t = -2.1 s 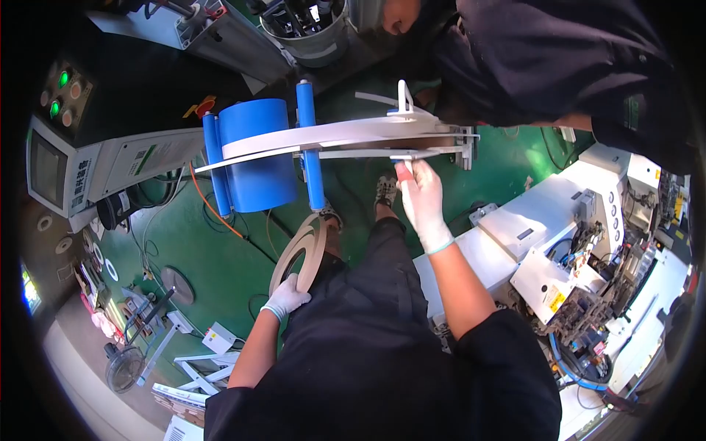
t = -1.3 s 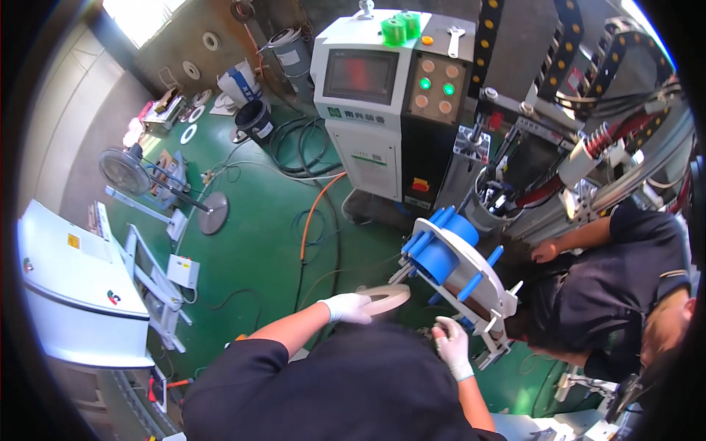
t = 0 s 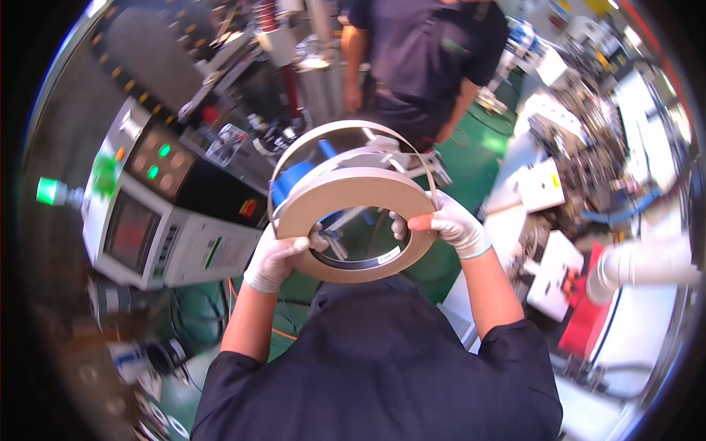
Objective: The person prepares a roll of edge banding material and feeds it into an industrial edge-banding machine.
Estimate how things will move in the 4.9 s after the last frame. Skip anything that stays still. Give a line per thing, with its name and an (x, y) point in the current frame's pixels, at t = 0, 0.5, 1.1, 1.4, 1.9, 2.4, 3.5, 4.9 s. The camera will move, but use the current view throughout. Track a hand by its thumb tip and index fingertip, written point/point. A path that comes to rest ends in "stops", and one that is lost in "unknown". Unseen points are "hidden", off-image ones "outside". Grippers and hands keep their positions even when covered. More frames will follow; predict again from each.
tan edge banding roll: (355, 225) (392, 255) (388, 325) (417, 347) (429, 397) (355, 410) outside outside
left hand: (306, 242)/(313, 220) (333, 264)/(343, 254) (368, 318)/(383, 314) (387, 333)/(397, 329) (398, 381)/(406, 384) (361, 394)/(357, 398) outside outside
right hand: (412, 226)/(398, 216) (433, 298)/(420, 276) (382, 345)/(392, 338) (414, 378)/(423, 365) (421, 421)/(433, 410) (334, 419)/(338, 418) outside outside

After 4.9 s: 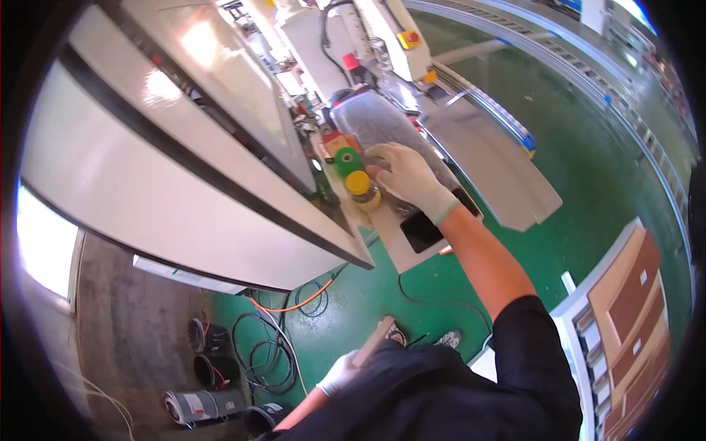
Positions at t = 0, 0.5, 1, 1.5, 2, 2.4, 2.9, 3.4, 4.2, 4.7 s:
tan edge banding roll: (373, 342) (379, 355) (415, 329) (497, 331) (477, 326) (475, 349) (479, 356) (484, 326) (468, 350) (467, 359)
green stretch film roll: (349, 162) (348, 143) (534, 287) (515, 367) (474, 363) (455, 383) (456, 390) (471, 364) (495, 362) (496, 366)
left hand: (373, 364)/(368, 354) (377, 378)/(376, 368) (407, 362)/(404, 353) (486, 358)/(485, 342) (465, 361)/(465, 340) (441, 382)/(459, 359) (445, 387)/(460, 364) (461, 363)/(465, 341) (477, 390)/(478, 357) (478, 397)/(488, 355)
right hand: (375, 169)/(371, 151) (356, 154)/(353, 138) (539, 309)/(536, 262) (503, 389)/(531, 356) (462, 385)/(488, 356) (471, 387)/(471, 372) (490, 382)/(488, 381) (467, 390)/(469, 347) (482, 373)/(513, 335) (501, 383)/(511, 342)

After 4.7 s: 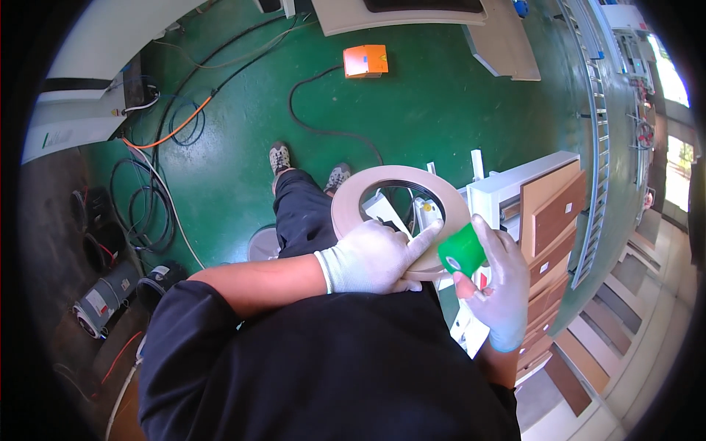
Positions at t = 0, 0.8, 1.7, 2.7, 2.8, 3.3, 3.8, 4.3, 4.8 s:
tan edge banding roll: (399, 220) (401, 216) (389, 217) (391, 222) (391, 222) (406, 207) (395, 216) (410, 217) (433, 234)
green stretch film roll: (463, 251) (459, 261) (463, 263) (467, 277) (467, 278) (483, 257) (459, 270) (459, 272) (413, 265)
left hand: (412, 282)/(431, 222) (424, 251)/(412, 240) (407, 291)/(422, 224) (408, 281)/(425, 248) (408, 279)/(425, 247) (414, 268)/(422, 217) (407, 284)/(426, 224) (414, 263)/(420, 222) (410, 249)/(409, 217)
right hand: (457, 273)/(480, 217) (439, 284)/(487, 249) (457, 285)/(489, 240) (461, 302)/(492, 256) (461, 302)/(492, 258) (461, 285)/(510, 245) (433, 297)/(486, 262) (439, 296)/(487, 260) (392, 294)/(443, 255)

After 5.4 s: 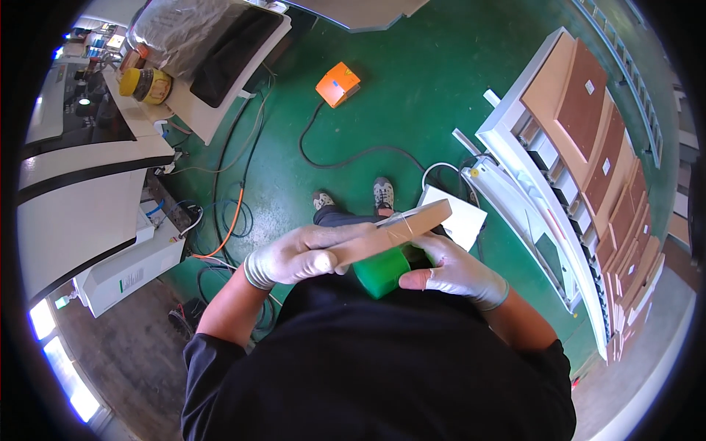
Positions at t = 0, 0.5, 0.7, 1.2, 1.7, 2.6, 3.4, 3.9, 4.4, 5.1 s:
tan edge banding roll: (386, 235) (370, 257) (376, 263) (375, 276) (376, 271) (369, 262) (358, 236) (354, 210) (364, 222) (363, 163)
green stretch film roll: (382, 272) (371, 258) (378, 266) (387, 282) (381, 272) (389, 184) (438, 334) (375, 258) (371, 262) (424, 199)
left hand: (330, 264)/(368, 228) (331, 320)/(367, 271) (346, 337)/(384, 281) (355, 345)/(398, 302) (353, 344)/(398, 309) (347, 329)/(389, 285) (317, 280)/(352, 243) (279, 219)/(340, 199) (304, 237)/(358, 213) (247, 185)/(333, 167)
right hand: (399, 285)/(386, 240) (394, 288)/(382, 248) (400, 287)/(384, 250) (449, 307)/(426, 276) (389, 287)/(371, 260) (389, 224)/(375, 162) (446, 355)/(414, 310) (395, 264)/(368, 249) (385, 270)/(363, 252) (461, 190)/(426, 144)

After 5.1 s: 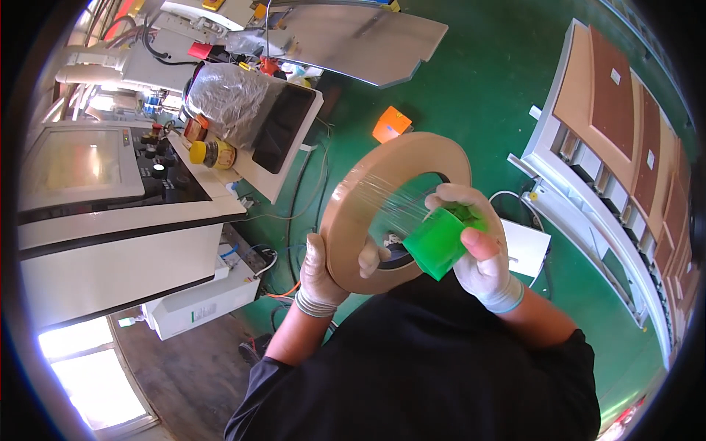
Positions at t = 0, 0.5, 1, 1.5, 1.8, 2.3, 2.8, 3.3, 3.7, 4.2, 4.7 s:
tan edge banding roll: (395, 213) (414, 272) (430, 299) (431, 312) (427, 317) (417, 296) (424, 292) (405, 227) (408, 235) (414, 252) (430, 272)
green stretch film roll: (442, 239) (422, 298) (419, 299) (421, 303) (420, 306) (422, 236) (408, 218) (408, 312) (412, 293) (408, 298) (416, 315)
left hand: (303, 238)/(374, 217) (335, 305)/(397, 275) (385, 380)/(418, 331) (394, 384)/(430, 341) (387, 386)/(421, 345) (383, 370)/(413, 317) (391, 350)/(419, 310) (365, 244)/(408, 239) (349, 243)/(404, 242) (365, 271)/(409, 251) (385, 313)/(423, 285)
right hand: (470, 228)/(443, 190) (431, 294)/(423, 260) (448, 317)/(431, 286) (531, 263)/(522, 243) (426, 330)/(409, 288) (421, 264)/(408, 220) (412, 250)/(384, 189) (433, 334)/(370, 277) (425, 293)/(407, 275) (423, 303)/(406, 289) (453, 335)/(430, 320)

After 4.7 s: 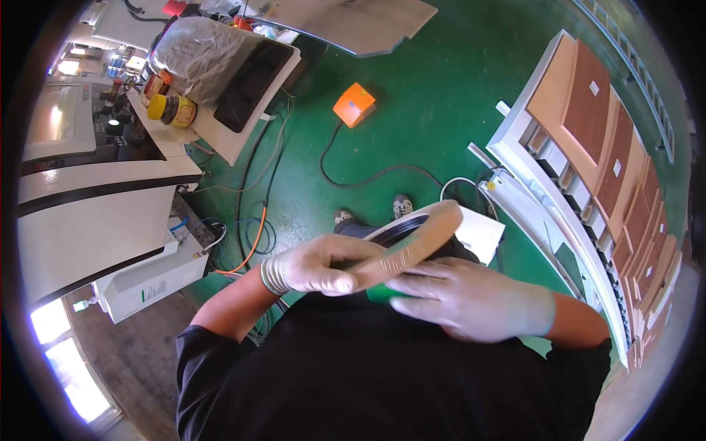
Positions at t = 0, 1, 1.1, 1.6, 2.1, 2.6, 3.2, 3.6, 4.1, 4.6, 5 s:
tan edge banding roll: (399, 246) (378, 286) (378, 286) (369, 272) (384, 261) (381, 183) (409, 178) (391, 165) (454, 196) (485, 242) (357, 194)
green stretch film roll: (385, 291) (381, 275) (386, 248) (382, 222) (398, 249) (413, 243) (422, 182) (449, 197) (364, 167) (356, 165) (395, 205)
left hand: (355, 289)/(389, 260) (361, 360)/(364, 315) (363, 358)/(366, 310) (374, 338)/(358, 294) (380, 293)/(357, 256) (364, 232)/(378, 206) (366, 212)/(385, 196) (345, 222)/(355, 169) (416, 258)/(436, 236) (443, 279)/(486, 231) (313, 153)/(367, 172)
right hand: (425, 313)/(401, 296) (380, 283)/(371, 263) (390, 248)/(375, 250) (398, 211)/(367, 198) (449, 296)/(371, 190) (439, 258)/(403, 225) (394, 219)/(427, 127) (439, 209)/(454, 156) (363, 176)/(375, 141) (358, 177)/(367, 153) (386, 222)/(390, 184)

